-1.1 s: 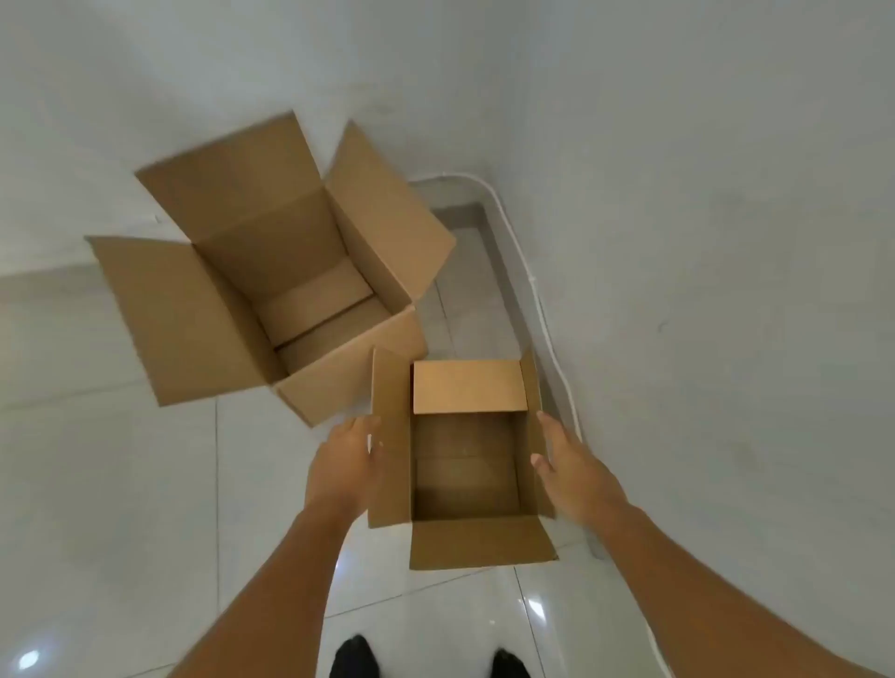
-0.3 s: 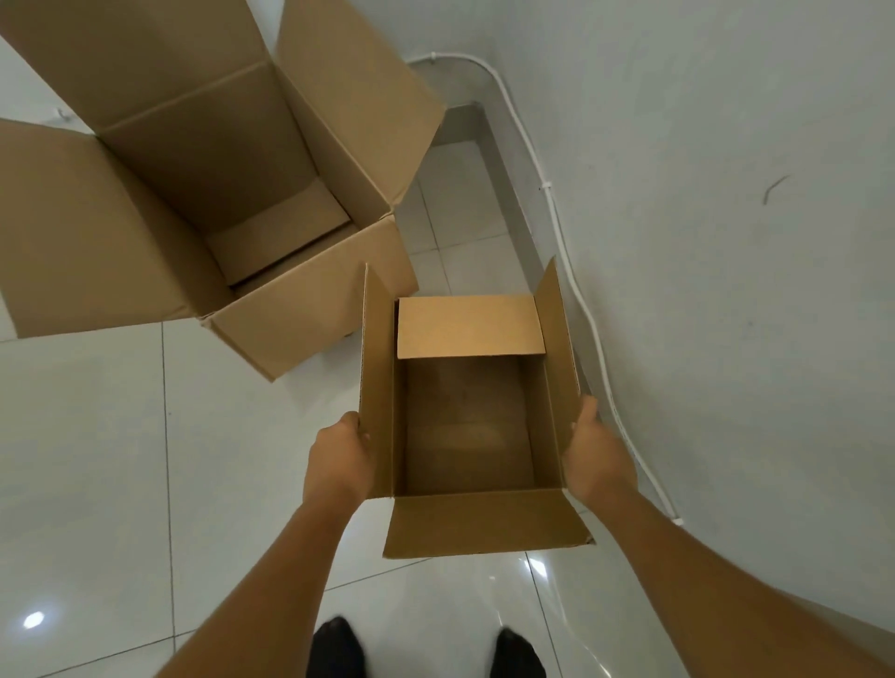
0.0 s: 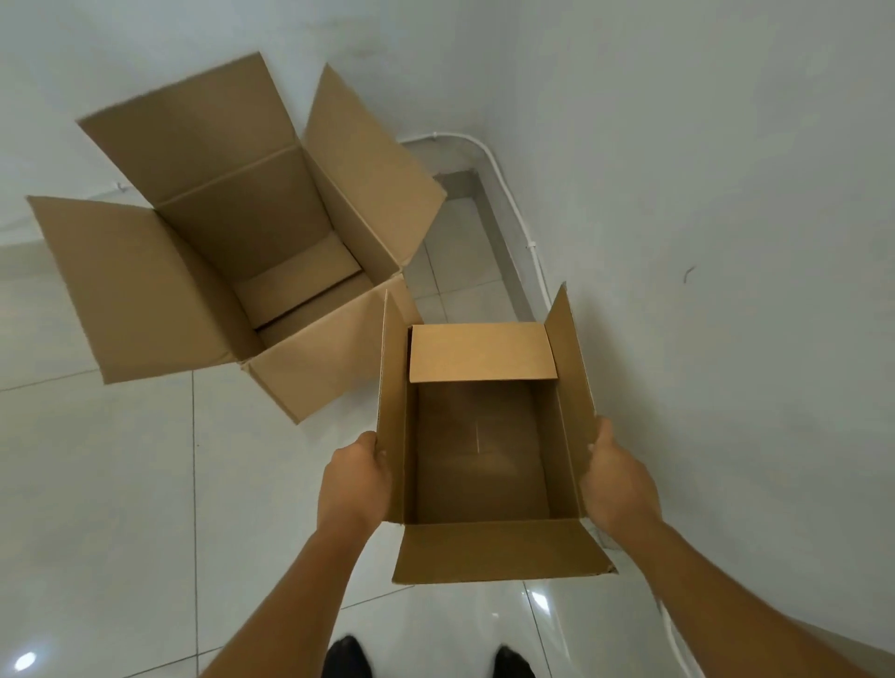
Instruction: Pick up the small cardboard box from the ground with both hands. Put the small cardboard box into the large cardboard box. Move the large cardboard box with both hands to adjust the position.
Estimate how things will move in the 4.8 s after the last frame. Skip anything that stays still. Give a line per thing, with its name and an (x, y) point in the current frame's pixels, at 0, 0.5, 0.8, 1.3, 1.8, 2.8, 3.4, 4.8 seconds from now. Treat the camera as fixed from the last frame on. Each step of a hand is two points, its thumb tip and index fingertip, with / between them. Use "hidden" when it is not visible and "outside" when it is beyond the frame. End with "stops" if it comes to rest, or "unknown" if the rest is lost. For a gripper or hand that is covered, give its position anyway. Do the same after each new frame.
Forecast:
small open cardboard box: (485, 436) (481, 356) (336, 236) (140, 159) (191, 168) (258, 249) (262, 247) (102, 312)
large open cardboard box: (268, 245) (268, 245) (268, 245) (268, 245) (268, 245) (268, 245) (298, 262) (176, 302)
left hand: (373, 442)/(377, 443) (308, 347)/(321, 370) (99, 239)/(119, 266) outside (69, 188)/(89, 201) (209, 278)/(191, 258) (255, 342)/(263, 331) (48, 431)/(76, 422)
right hand: (599, 472)/(603, 421) (664, 372)/(666, 320) (552, 239)/(559, 178) (320, 150)/(315, 93) (291, 116)/(287, 96) (319, 227)/(311, 200) (370, 296)/(344, 264) (208, 361)/(196, 331)

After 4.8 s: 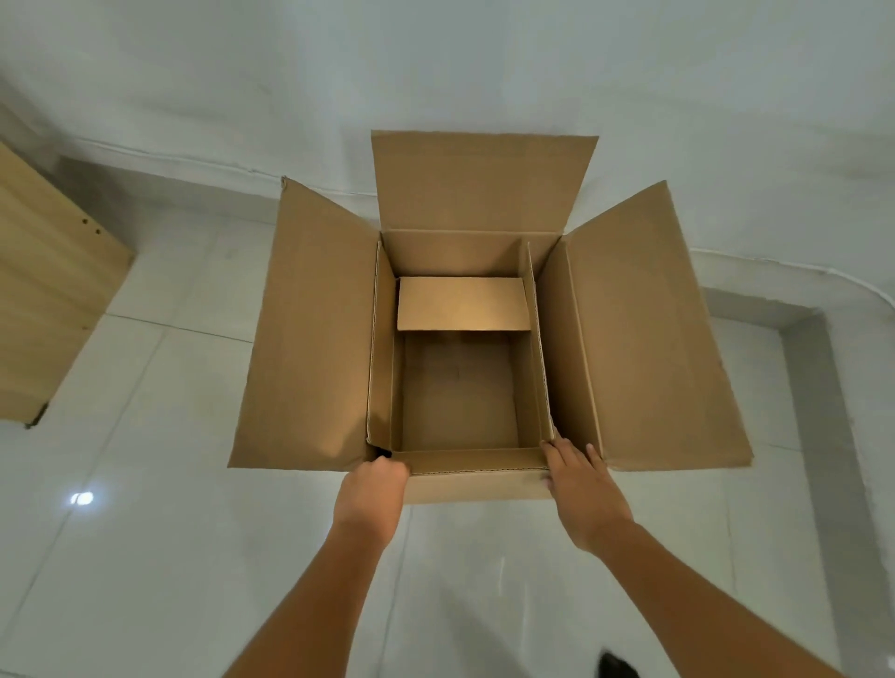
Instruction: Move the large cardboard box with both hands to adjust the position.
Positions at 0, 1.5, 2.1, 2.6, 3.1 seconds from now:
small open cardboard box: (459, 365) (109, 257) (76, 225) (70, 218) (47, 217)
large open cardboard box: (478, 350) (84, 231) (47, 194) (44, 185) (6, 184)
left hand: (378, 489)/(394, 480) (2, 349)/(36, 344) outside outside outside
right hand: (552, 474)/(543, 428) (176, 359)/(170, 316) (122, 323)/(123, 279) (112, 317)/(114, 276) (74, 310)/(97, 274)

